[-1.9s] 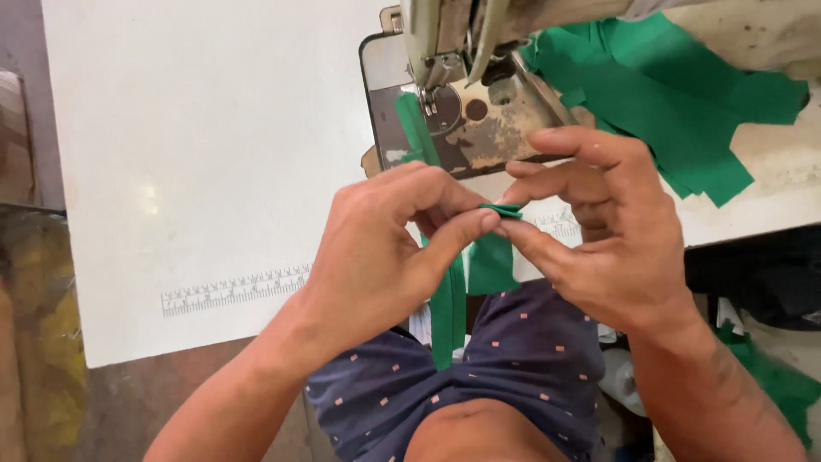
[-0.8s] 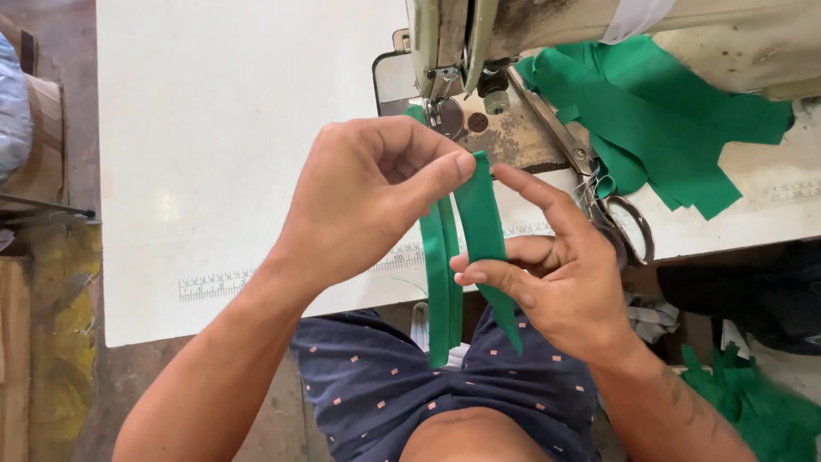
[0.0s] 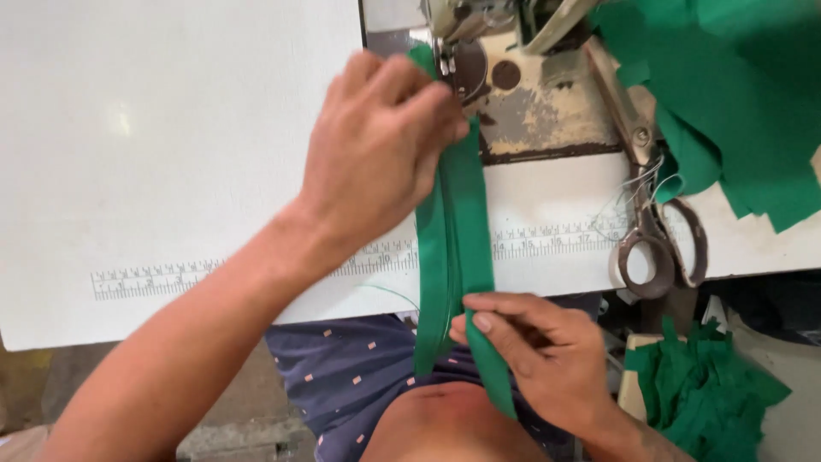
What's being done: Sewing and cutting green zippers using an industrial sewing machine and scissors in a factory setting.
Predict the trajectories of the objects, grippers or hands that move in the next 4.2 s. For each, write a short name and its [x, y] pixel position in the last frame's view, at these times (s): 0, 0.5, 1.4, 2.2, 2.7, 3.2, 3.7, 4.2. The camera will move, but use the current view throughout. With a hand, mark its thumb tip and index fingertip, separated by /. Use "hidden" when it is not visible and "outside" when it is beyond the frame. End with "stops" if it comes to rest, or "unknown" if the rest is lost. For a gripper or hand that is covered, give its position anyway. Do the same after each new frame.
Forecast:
green fabric strip: [477, 266] [475, 264] [465, 256] [464, 201] [467, 200] [466, 197] [467, 199] [476, 199]
green zipper with fabric edging: [437, 225] [438, 217] [431, 210] [439, 200] [442, 203] [445, 203] [445, 205] [448, 190]
left hand: [461, 118]/[445, 121] [462, 119]/[457, 111] [455, 123]/[450, 92] [472, 207]/[440, 126] [447, 208]/[435, 149] [444, 207]/[445, 157] [445, 213]/[441, 160] [444, 174]/[446, 118]
right hand: [480, 321]/[468, 301] [480, 317]/[468, 292] [469, 319]/[459, 287] [460, 205]/[452, 139] [459, 214]/[454, 153] [461, 214]/[450, 148] [457, 218]/[452, 155] [471, 176]/[458, 106]

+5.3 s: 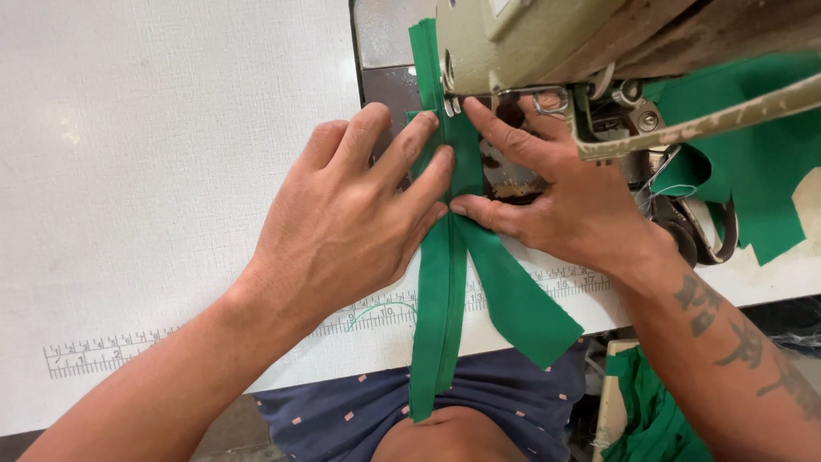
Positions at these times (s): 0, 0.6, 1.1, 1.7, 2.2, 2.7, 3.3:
left hand: [441, 199]/[440, 150] [445, 189]/[444, 153] [447, 188]/[438, 147] [437, 181]/[451, 151] [440, 194]/[448, 151] [439, 192]/[450, 151] [439, 203]/[451, 156]
right hand: [472, 219]/[476, 114] [467, 221]/[474, 112] [462, 213]/[470, 108] [465, 216]/[472, 113] [464, 214]/[471, 113] [461, 213]/[472, 108] [455, 211]/[462, 101]

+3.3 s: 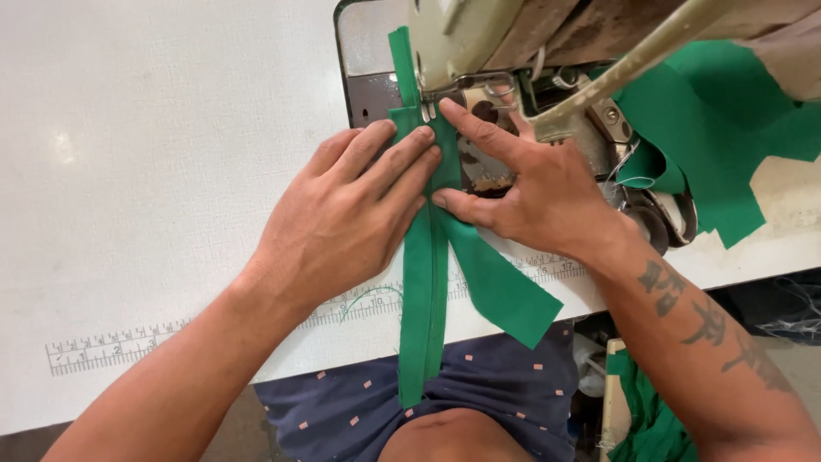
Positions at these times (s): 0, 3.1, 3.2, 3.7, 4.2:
green zipper with fabric edging: [427, 218] [432, 234] [434, 232] [437, 223] [433, 233]
left hand: [425, 192]/[434, 148] [431, 210]/[437, 158] [441, 221]/[441, 152] [454, 314]/[438, 235] [454, 316]/[447, 246]
right hand: [442, 204]/[444, 102] [809, 199]/outside [653, 249]/[686, 218] [499, 365]/[530, 360] [473, 374]/[487, 371]

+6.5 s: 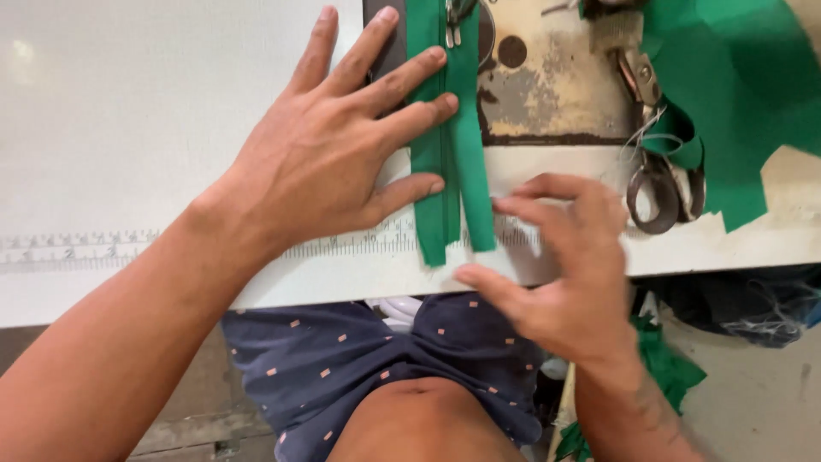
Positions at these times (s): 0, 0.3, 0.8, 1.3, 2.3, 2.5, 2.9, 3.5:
green fabric strip: [466, 87] [473, 86] [471, 96] [468, 95] [467, 60] [465, 37] [463, 24] [470, 32]
green zipper with fabric edging: [431, 85] [438, 85] [438, 94] [434, 91] [432, 58] [430, 33] [428, 13] [434, 25]
left hand: [442, 187]/[454, 101] [449, 201]/[458, 110] [443, 219]/[466, 174] [445, 235]/[464, 187] [428, 187]/[440, 156] [430, 160]/[428, 136] [420, 158]/[429, 129] [432, 173]/[431, 137]
right hand: [458, 272]/[497, 201] [466, 238]/[486, 258] [459, 245]/[483, 268] [487, 228]/[513, 202] [456, 189]/[445, 147] [457, 164]/[445, 128] [455, 184]/[448, 132] [453, 188]/[453, 138]

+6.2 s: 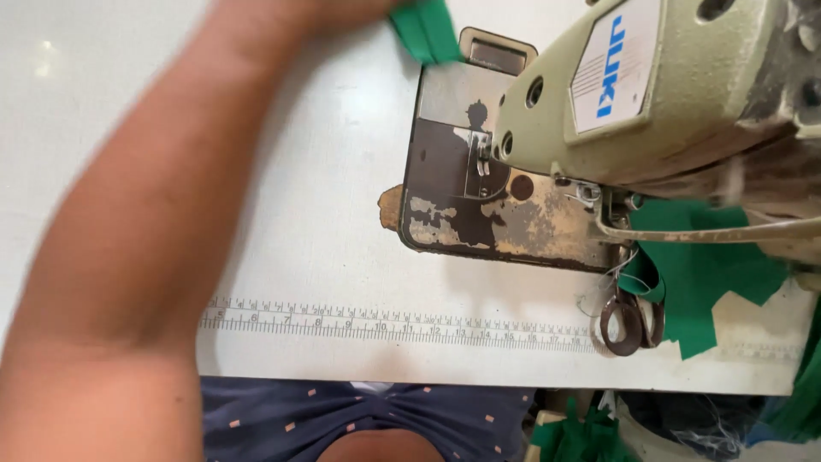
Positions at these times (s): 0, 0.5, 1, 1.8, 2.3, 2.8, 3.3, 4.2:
green fabric strip: [439, 31] [138, 117] [192, 327] [249, 359] [240, 350] [240, 351] [271, 298] [282, 276]
green zipper with fabric edging: [418, 28] [114, 90] [137, 322] [217, 352] [213, 337] [208, 341] [247, 294] [256, 274]
large metal scissors: [622, 263] [622, 263] [626, 274] [443, 428] [409, 367] [447, 353] [481, 440] outside
left hand: [465, 48]/[443, 12] [284, 195]/[180, 92] [346, 373]/[294, 265] [377, 398]/[321, 287] [370, 394]/[319, 285] [391, 387]/[327, 267] [133, 420]/[147, 393] [133, 389]/[126, 395]

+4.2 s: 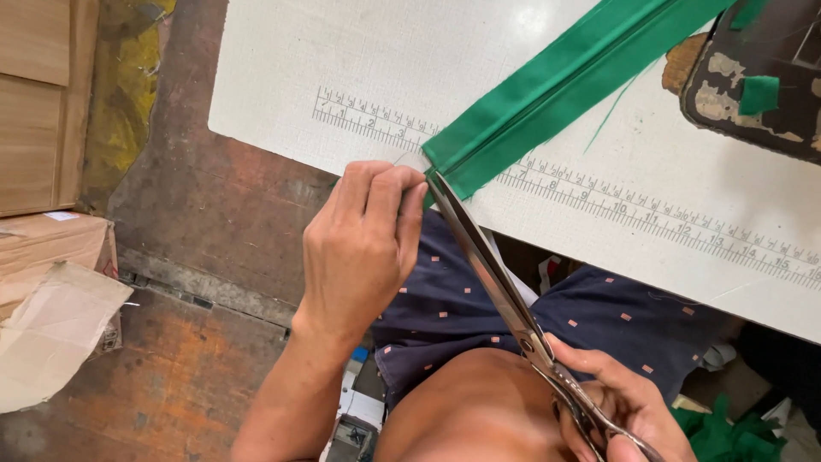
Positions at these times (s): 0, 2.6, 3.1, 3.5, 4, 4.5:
large metal scissors: [532, 344] outside stops
narrow green zipper: hidden hidden [779, 444] [756, 228] [642, 160] [653, 149]
left hand: [419, 182]/[413, 186] [749, 237]/[770, 206] [757, 412]/[802, 390] [612, 112]/[648, 87] outside [690, 122]/outside

